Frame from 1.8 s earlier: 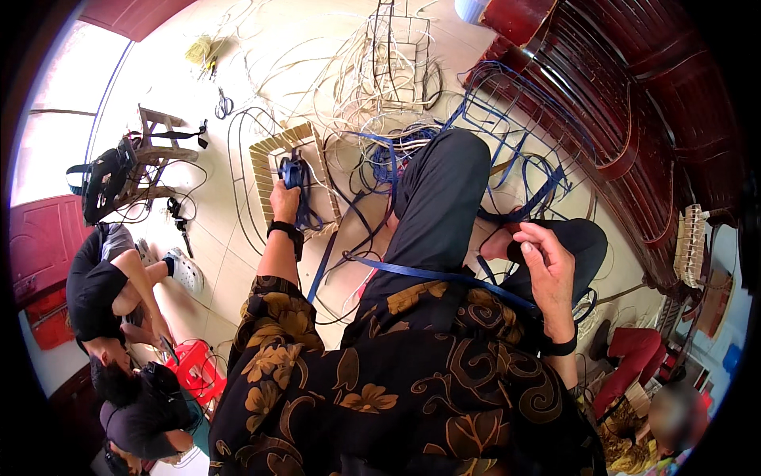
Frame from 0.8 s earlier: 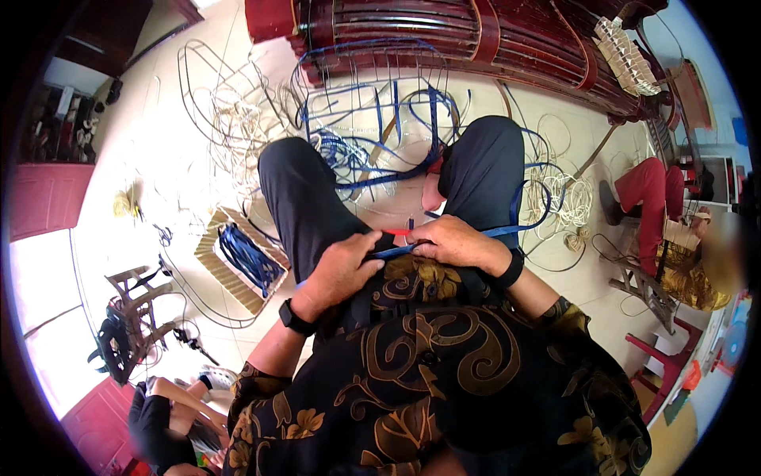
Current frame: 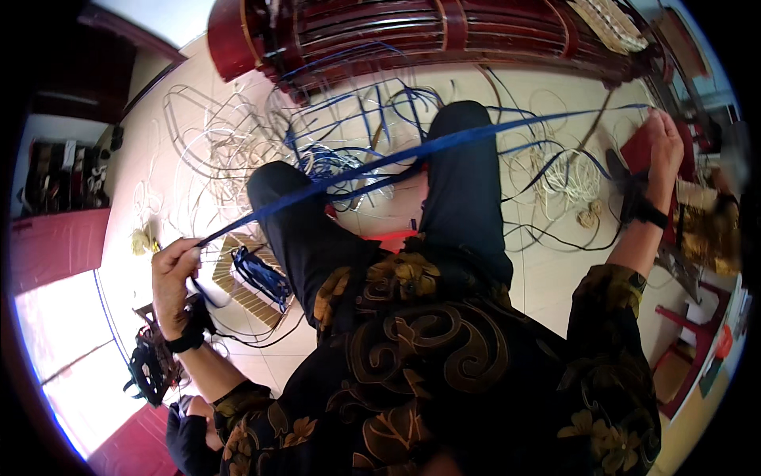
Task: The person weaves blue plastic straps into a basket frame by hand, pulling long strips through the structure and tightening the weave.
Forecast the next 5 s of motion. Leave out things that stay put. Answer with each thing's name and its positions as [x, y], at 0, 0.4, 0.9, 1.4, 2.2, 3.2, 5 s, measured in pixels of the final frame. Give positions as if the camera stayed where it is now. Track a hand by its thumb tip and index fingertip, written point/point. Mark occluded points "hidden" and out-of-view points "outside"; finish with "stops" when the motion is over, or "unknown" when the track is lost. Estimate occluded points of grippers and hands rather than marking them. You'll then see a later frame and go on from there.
long blue plastic strap: [428, 148] [441, 130] [408, 186] [444, 173] [443, 176] [514, 135] [528, 204]
blue-wrapped wire basket frame: [351, 119] [351, 119] [351, 119] [351, 119] [351, 119] [348, 118] [359, 177]
left hand: [195, 252]/[200, 248] [176, 198]/[181, 192] [352, 204]/[357, 194] [241, 250]/[243, 246] [295, 232]/[298, 230] [278, 108]/[280, 111] [266, 239]/[254, 210]
right hand: [655, 112]/[651, 109] [685, 142]/[690, 140] [429, 190]/[425, 181] [659, 134]/[657, 124] [573, 137]/[573, 136] [466, 122]/[455, 121] [480, 240]/[475, 238]

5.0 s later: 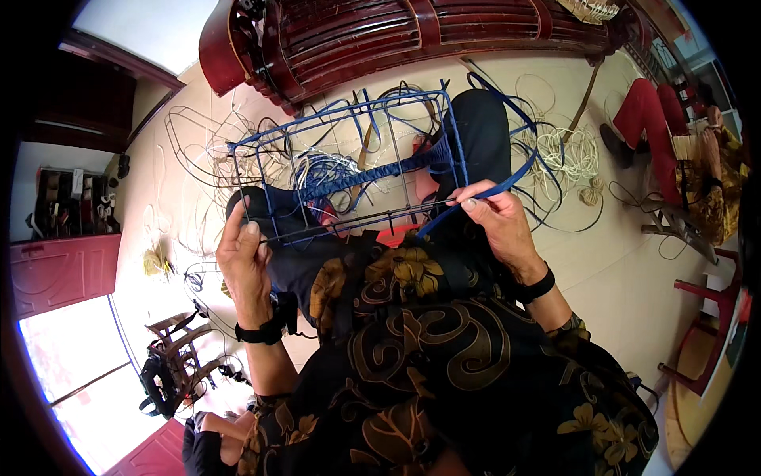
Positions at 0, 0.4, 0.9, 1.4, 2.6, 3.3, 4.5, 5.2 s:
long blue plastic strap: [518, 176] [513, 185] [519, 155] [526, 110] [422, 97] [446, 102] [531, 87] [453, 91]
blue-wrapped wire basket frame: [347, 169] [347, 172] [347, 152] [355, 137] [350, 143] [353, 143] [337, 151] [336, 151]
left hand: [256, 222]/[246, 198] [256, 230]/[245, 209] [250, 207]/[242, 188] [358, 188]/[361, 166] [429, 192]/[435, 172] [441, 178]/[443, 173] [215, 147]/[218, 139] [239, 199]/[241, 187]
right hand: [463, 204]/[458, 202] [460, 209]/[452, 207] [469, 177]/[464, 172] [472, 134]/[464, 129] [433, 143]/[452, 147] [447, 151]/[454, 152] [509, 106]/[503, 106] [428, 128]/[427, 123]

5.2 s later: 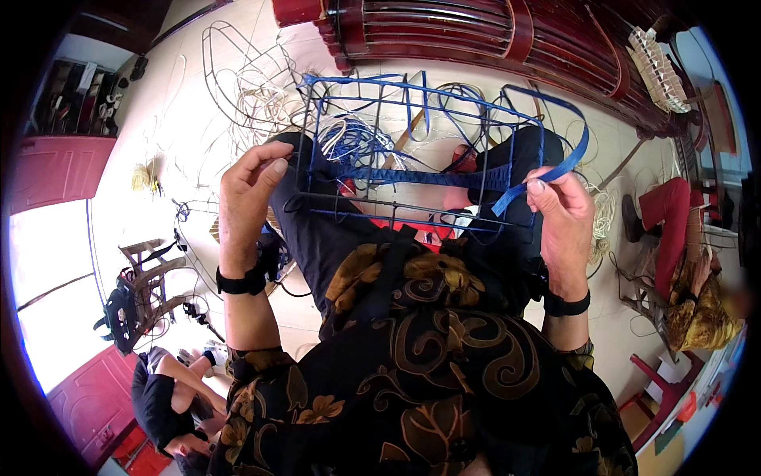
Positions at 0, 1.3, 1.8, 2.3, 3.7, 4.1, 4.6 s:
long blue plastic strap: [571, 162] [465, 151] [464, 147] [439, 149] [339, 135] [324, 140] [301, 157]
blue-wrapped wire basket frame: [419, 152] [418, 162] [420, 160] [427, 163] [409, 161] [401, 156] [417, 161]
left hand: [284, 165]/[288, 150] [308, 194]/[313, 198] [308, 194]/[315, 200] [302, 197]/[310, 203] [327, 229]/[325, 209] [326, 225]/[317, 216] [312, 222]/[310, 210]
right hand: [533, 184]/[531, 175] [421, 194]/[423, 186] [418, 197]/[420, 192] [411, 208]/[425, 209] [328, 188]/[337, 187] [324, 193]/[334, 192] [307, 209]/[320, 206]

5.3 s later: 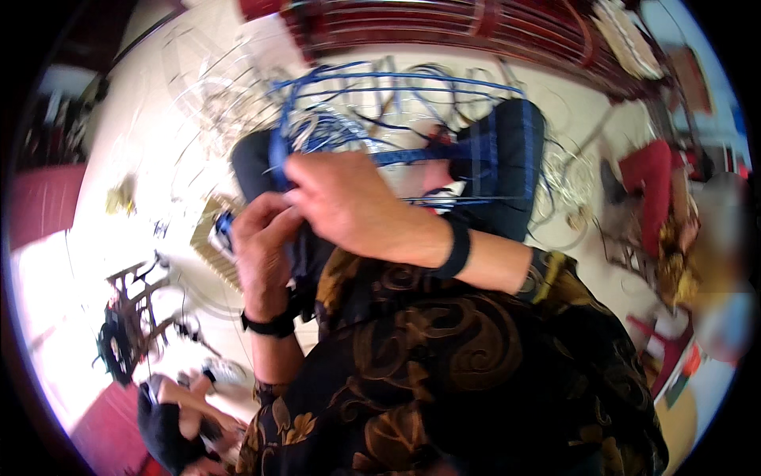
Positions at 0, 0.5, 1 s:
long blue plastic strap: [281, 129] [306, 131] [307, 133]
blue-wrapped wire basket frame: [407, 140] [371, 145] [367, 143]
left hand: [295, 208]/[296, 203] [306, 208]/[310, 200] [311, 213]/[310, 203]
right hand: [292, 195]/[311, 187] [305, 184]/[323, 180] [305, 181]/[320, 179]

